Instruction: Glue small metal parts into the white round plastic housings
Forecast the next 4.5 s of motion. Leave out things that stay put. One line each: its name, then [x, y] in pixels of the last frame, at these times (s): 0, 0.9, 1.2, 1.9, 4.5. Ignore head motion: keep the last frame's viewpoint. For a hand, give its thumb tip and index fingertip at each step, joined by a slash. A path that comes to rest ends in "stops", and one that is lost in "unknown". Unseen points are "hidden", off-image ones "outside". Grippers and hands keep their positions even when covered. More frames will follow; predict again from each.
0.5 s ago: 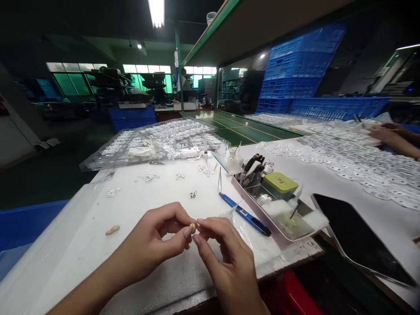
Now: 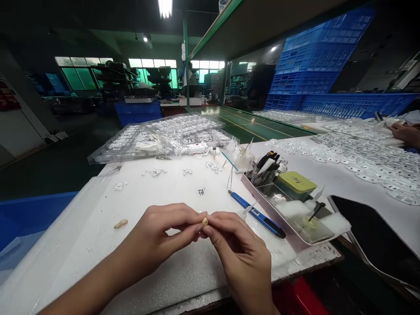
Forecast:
peanut in shell: [205, 221] [197, 214] [195, 215] [198, 208] hidden
peanut in shell: [121, 224] [121, 224] [121, 224] [121, 224] [176, 231]
left hand: [201, 226]/[217, 222] [197, 220]/[204, 231] [196, 213]/[199, 233] [193, 213]/[208, 203] [197, 244]/[192, 228]
right hand: [206, 227]/[205, 221] [193, 215]/[202, 220] [193, 213]/[203, 217] [198, 213]/[200, 207] [205, 285]/[217, 296]

